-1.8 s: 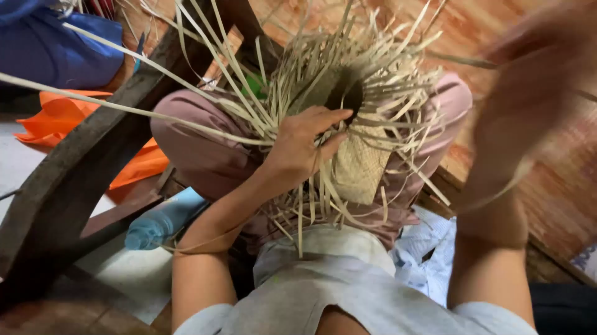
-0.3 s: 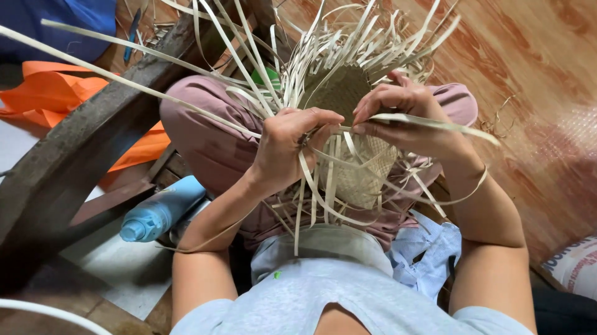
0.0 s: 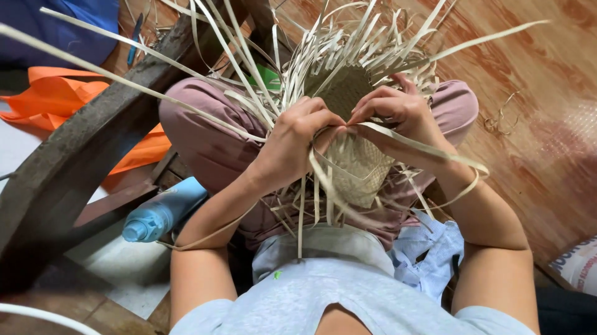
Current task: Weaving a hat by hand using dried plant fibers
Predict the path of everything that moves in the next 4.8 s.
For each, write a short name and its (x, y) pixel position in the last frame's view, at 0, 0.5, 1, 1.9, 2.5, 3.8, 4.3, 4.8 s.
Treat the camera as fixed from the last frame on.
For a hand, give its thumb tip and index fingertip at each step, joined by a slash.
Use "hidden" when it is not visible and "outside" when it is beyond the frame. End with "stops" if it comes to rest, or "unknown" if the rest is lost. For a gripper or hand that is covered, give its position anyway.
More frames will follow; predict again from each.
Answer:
partly woven straw hat with loose fiber strips: (349, 126) (345, 126) (346, 129) (346, 128) (347, 126) (338, 134) (332, 132) (341, 128)
left hand: (339, 128)/(341, 128) (336, 130)/(333, 134) (341, 135)/(337, 139) (345, 130)/(341, 133) (350, 131)/(340, 134) (242, 69)/(206, 40) (348, 138)/(346, 135) (344, 130)/(342, 133)
right hand: (352, 129)/(356, 124) (342, 145)/(342, 148) (355, 147)/(356, 155) (350, 154)/(371, 143) (355, 152)/(360, 146) (342, 148)/(350, 135) (350, 141)/(350, 123) (485, 30)/outside

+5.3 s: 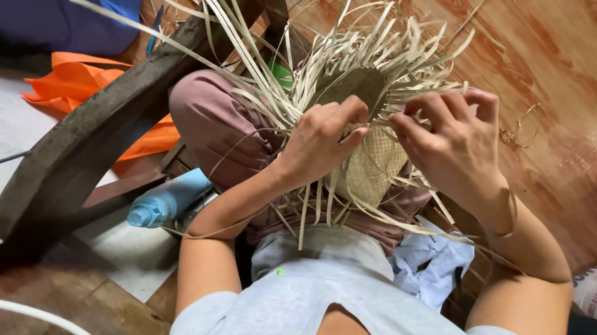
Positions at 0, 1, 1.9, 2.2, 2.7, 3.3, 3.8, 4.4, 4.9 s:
left hand: (364, 129)/(362, 118) (216, 89)/(228, 66) (353, 121)/(350, 127) (356, 126)/(352, 130) (360, 123)/(359, 124) (375, 136)/(368, 137) (362, 126)/(361, 130) (363, 119)/(364, 121) (358, 130)/(356, 126)
right hand: (392, 117)/(392, 109) (373, 128)/(377, 125) (364, 126)/(365, 132) (359, 141)/(359, 144) (399, 124)/(394, 126) (405, 75)/(401, 82) (376, 140)/(394, 134) (370, 143)/(368, 143) (370, 136)/(371, 124)

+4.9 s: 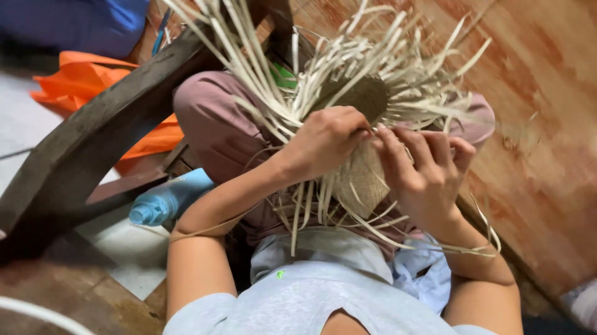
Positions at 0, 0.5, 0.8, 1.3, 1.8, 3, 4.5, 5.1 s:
partly woven straw hat with loose fiber strips: (358, 135) (344, 139) (352, 137) (361, 138) (369, 141) (366, 132) (360, 140) (355, 135)
left hand: (365, 135)/(363, 131) (372, 145)/(366, 134) (365, 141)/(362, 136) (361, 142)/(358, 140) (133, 52)/(75, 53) (358, 130)/(356, 142) (368, 142)/(367, 141) (363, 129)/(357, 137)
right hand: (378, 141)/(379, 130) (349, 156)/(358, 144) (373, 138)/(361, 120) (375, 142)/(375, 134) (372, 140)/(375, 136) (365, 153)/(365, 161) (386, 129)/(383, 118) (379, 135)/(382, 134)

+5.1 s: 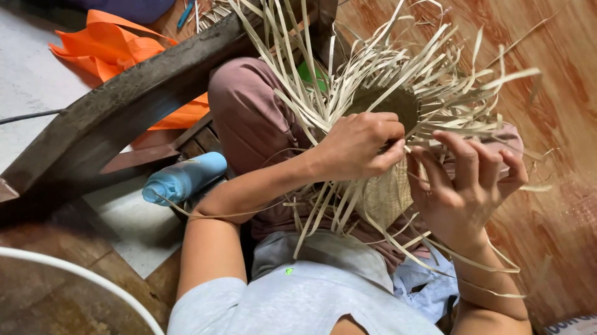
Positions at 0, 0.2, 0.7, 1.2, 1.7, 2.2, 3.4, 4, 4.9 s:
partly woven straw hat with loose fiber strips: (386, 146) (387, 148) (389, 151) (389, 134) (432, 142) (407, 139) (406, 138) (398, 141) (411, 145)
left hand: (395, 141)/(386, 148) (395, 144)/(386, 150) (398, 152)/(390, 155) (417, 124)/(406, 129) (462, 142)/(462, 138) (413, 126)/(409, 128) (407, 136)/(414, 129) (405, 132)/(410, 125) (397, 126)/(402, 107)
right hand: (411, 150)/(415, 149) (411, 152)/(411, 157) (404, 164)/(403, 158) (407, 162)/(415, 160) (413, 230)/(423, 227) (538, 243)/(545, 233) (423, 139)/(427, 139) (414, 142)/(415, 128) (531, 159)/(524, 149)

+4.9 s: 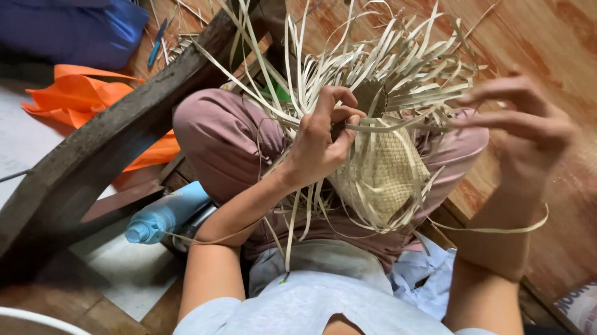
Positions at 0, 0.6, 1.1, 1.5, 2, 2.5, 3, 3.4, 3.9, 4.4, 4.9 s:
partly woven straw hat with loose fiber strips: (369, 140) (368, 144) (365, 141) (363, 140) (364, 140) (360, 141) (361, 143) (362, 153) (350, 143) (352, 146) (351, 139)
left hand: (354, 123)/(352, 105) (310, 110)/(324, 103) (265, 148)/(165, 190) (354, 131)/(349, 135) (363, 126)/(359, 138) (359, 132)/(354, 149) (357, 138)/(352, 143) (367, 159)/(365, 162) (353, 140)/(351, 145) (353, 141)/(354, 148) (356, 126)/(358, 134)
right hand: (479, 134)/(472, 126) (382, 132)/(378, 130) (380, 131)/(374, 132) (376, 132)/(372, 122) (363, 140)/(365, 149) (371, 154)/(370, 145) (370, 121)/(371, 121) (432, 39)/(439, 34) (365, 151)/(366, 129) (366, 135)/(367, 132) (371, 144)/(368, 142)

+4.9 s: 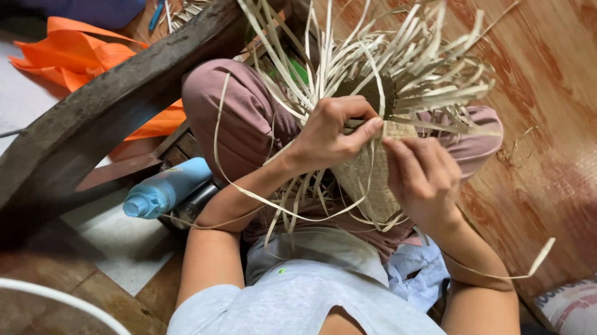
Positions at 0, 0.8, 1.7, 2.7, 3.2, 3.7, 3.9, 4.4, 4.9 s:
partly woven straw hat with loose fiber strips: (369, 136) (382, 137) (378, 136) (380, 130) (373, 137) (382, 140) (369, 141) stops
left hand: (377, 122)/(378, 131) (379, 125)/(378, 121) (359, 123)/(353, 126) (358, 115)/(351, 107) (364, 126)/(358, 113) (385, 132)/(385, 107) (370, 128)/(365, 103) (369, 119)/(359, 102) (377, 127)/(379, 108)
right hand: (391, 143)/(387, 141) (408, 149)/(423, 142) (373, 116)/(373, 107) (399, 291)/(359, 256) (385, 134)/(410, 122) (391, 108)/(391, 109) (394, 147)/(386, 149) (384, 129)/(381, 128) (397, 114)/(388, 115)

